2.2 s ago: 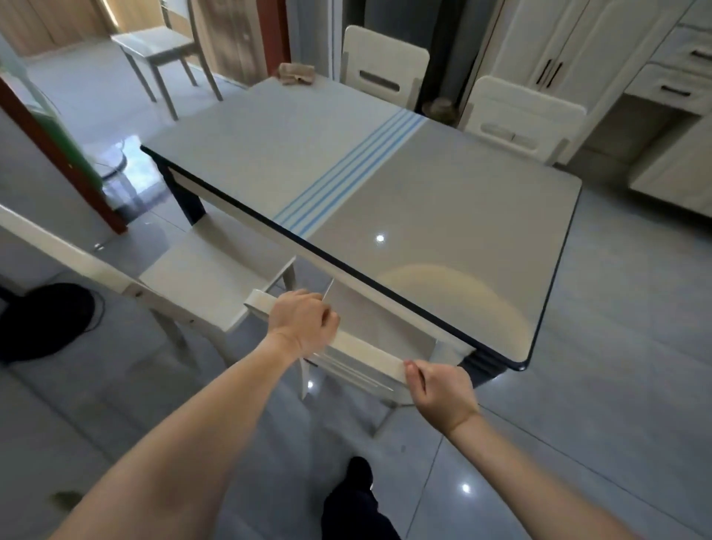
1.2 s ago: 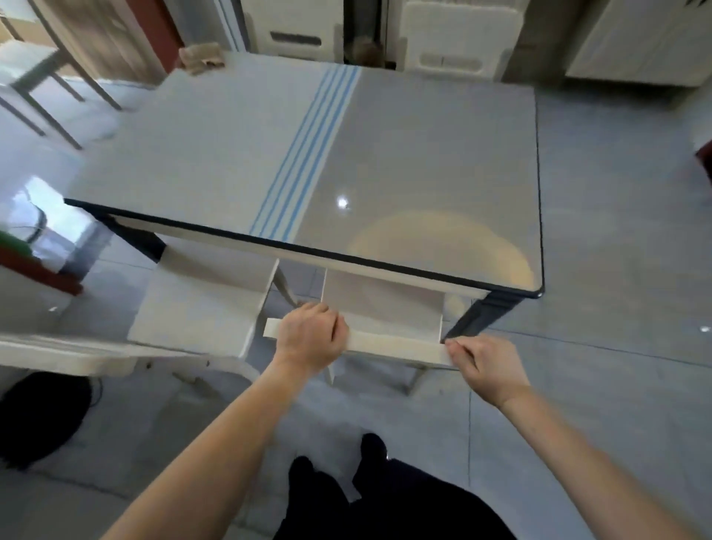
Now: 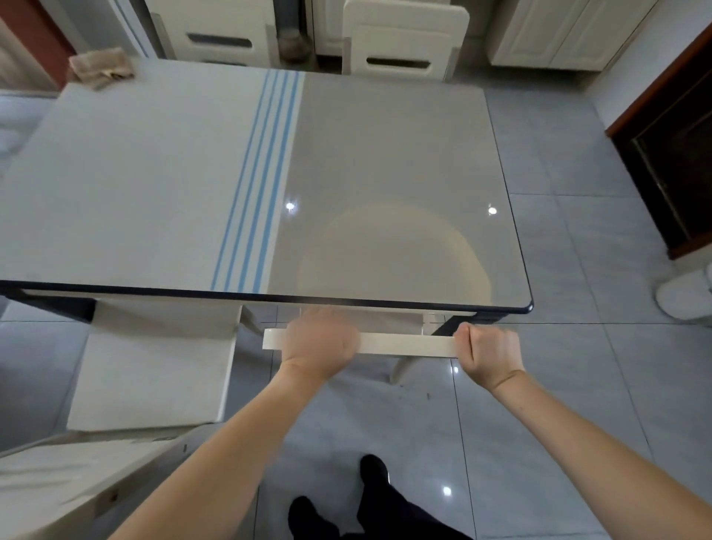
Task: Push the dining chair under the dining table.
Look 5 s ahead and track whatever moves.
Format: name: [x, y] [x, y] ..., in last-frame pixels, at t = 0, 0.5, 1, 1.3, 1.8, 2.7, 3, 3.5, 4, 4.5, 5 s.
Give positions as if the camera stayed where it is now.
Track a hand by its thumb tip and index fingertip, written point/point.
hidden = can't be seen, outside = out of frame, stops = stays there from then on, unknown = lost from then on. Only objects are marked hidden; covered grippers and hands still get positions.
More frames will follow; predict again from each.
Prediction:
white wooden dining chair: [380, 343] [378, 339] [365, 339] stops
white wooden dining chair: [128, 418] [128, 418] [128, 418] [128, 418] [128, 418] [116, 402] [134, 383] [122, 368] [116, 366] [87, 360] [91, 336]
left hand: [344, 325]/[334, 342] [342, 315]/[336, 324] [287, 433]/[294, 420] outside outside outside outside outside outside outside outside
right hand: [467, 327]/[471, 350] [459, 321]/[467, 347] [403, 387]/[391, 387] [315, 445]/[308, 456] outside outside/[42, 477] [26, 406]/[72, 418] [26, 367]/[68, 383] [41, 358]/[77, 387] outside/[18, 398] [21, 321]/[41, 353]

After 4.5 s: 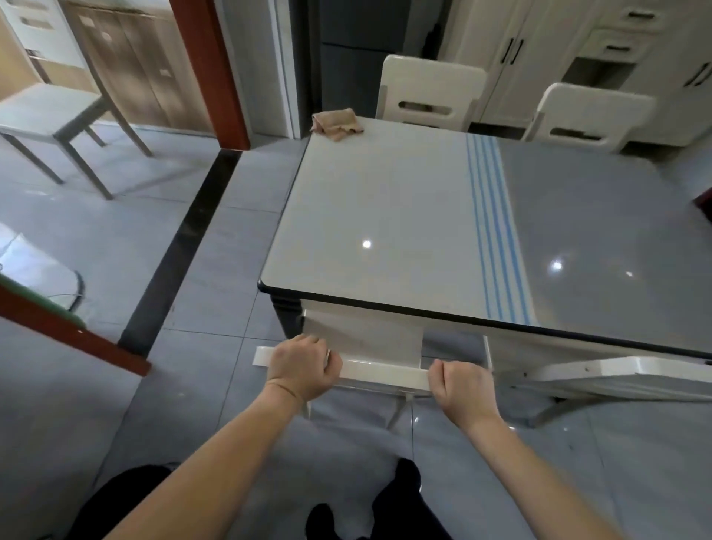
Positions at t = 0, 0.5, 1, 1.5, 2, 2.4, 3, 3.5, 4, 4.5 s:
white wooden dining chair: [362, 371] [368, 350] [378, 336] [379, 336] [378, 352] [382, 357] [379, 359] [385, 362] stops
left hand: [332, 349]/[319, 367] [334, 314]/[323, 330] [352, 293]/[341, 310] [355, 296]/[342, 313] [350, 320]/[339, 338] [356, 317]/[345, 338] [355, 326]/[347, 347] [289, 469]/[296, 480] outside outside
right hand: [442, 363]/[454, 396] [441, 329]/[455, 359] [455, 301]/[467, 323] [455, 307]/[466, 333] [460, 333]/[469, 365] [469, 336]/[479, 368] [464, 339]/[470, 363] [426, 447]/[430, 462] [326, 435]/[325, 458] [248, 389]/[243, 404]

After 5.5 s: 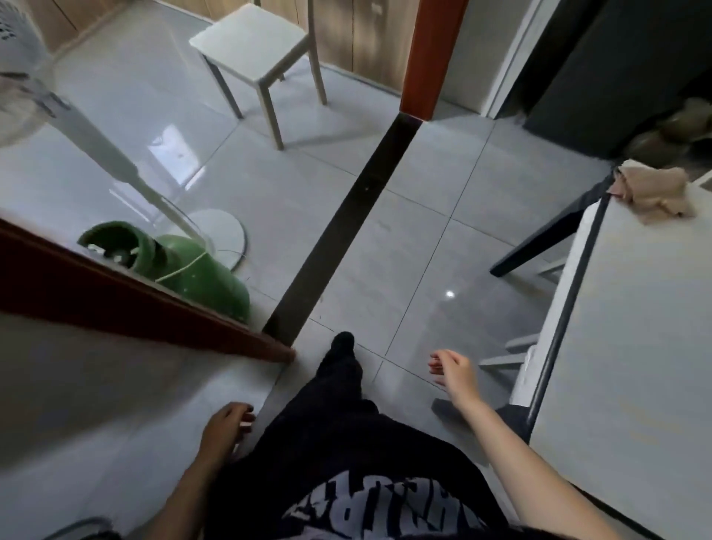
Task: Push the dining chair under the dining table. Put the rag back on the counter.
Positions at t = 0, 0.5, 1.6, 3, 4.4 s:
tan cloth rag: [653, 190] [653, 190] [653, 190] [657, 183] [672, 111]
left hand: [248, 412]/[256, 416] [339, 218]/[343, 227] [465, 73]/[466, 79] [635, 155]/[635, 163] [564, 40]/[566, 46]
right hand: [437, 356]/[429, 360] [470, 342]/[461, 342] [582, 175]/[576, 168] [658, 175]/[655, 186] [678, 99]/[680, 116]

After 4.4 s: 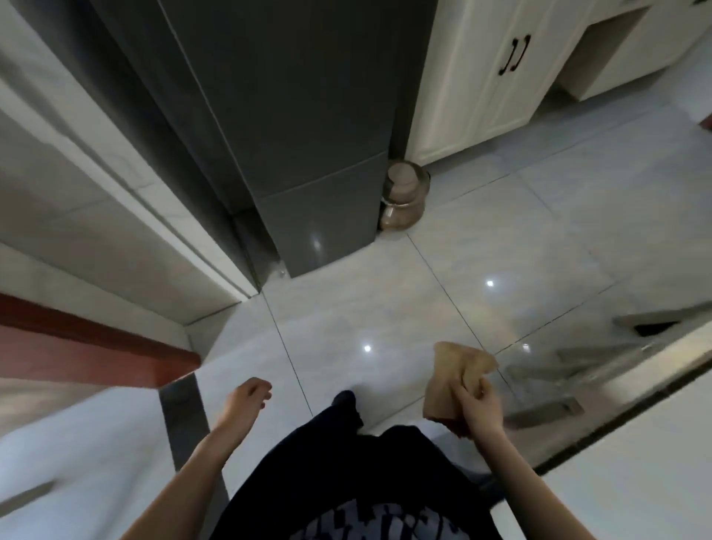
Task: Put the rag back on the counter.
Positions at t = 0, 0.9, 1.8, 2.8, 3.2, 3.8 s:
tan cloth rag: [456, 382] [544, 218] [677, 156] outside outside outside
left hand: [262, 391]/[273, 394] [390, 173]/[387, 186] [560, 78]/[561, 84] outside outside outside
right hand: [453, 380]/[467, 377] [543, 214]/[548, 219] [678, 148]/[676, 159] outside outside outside

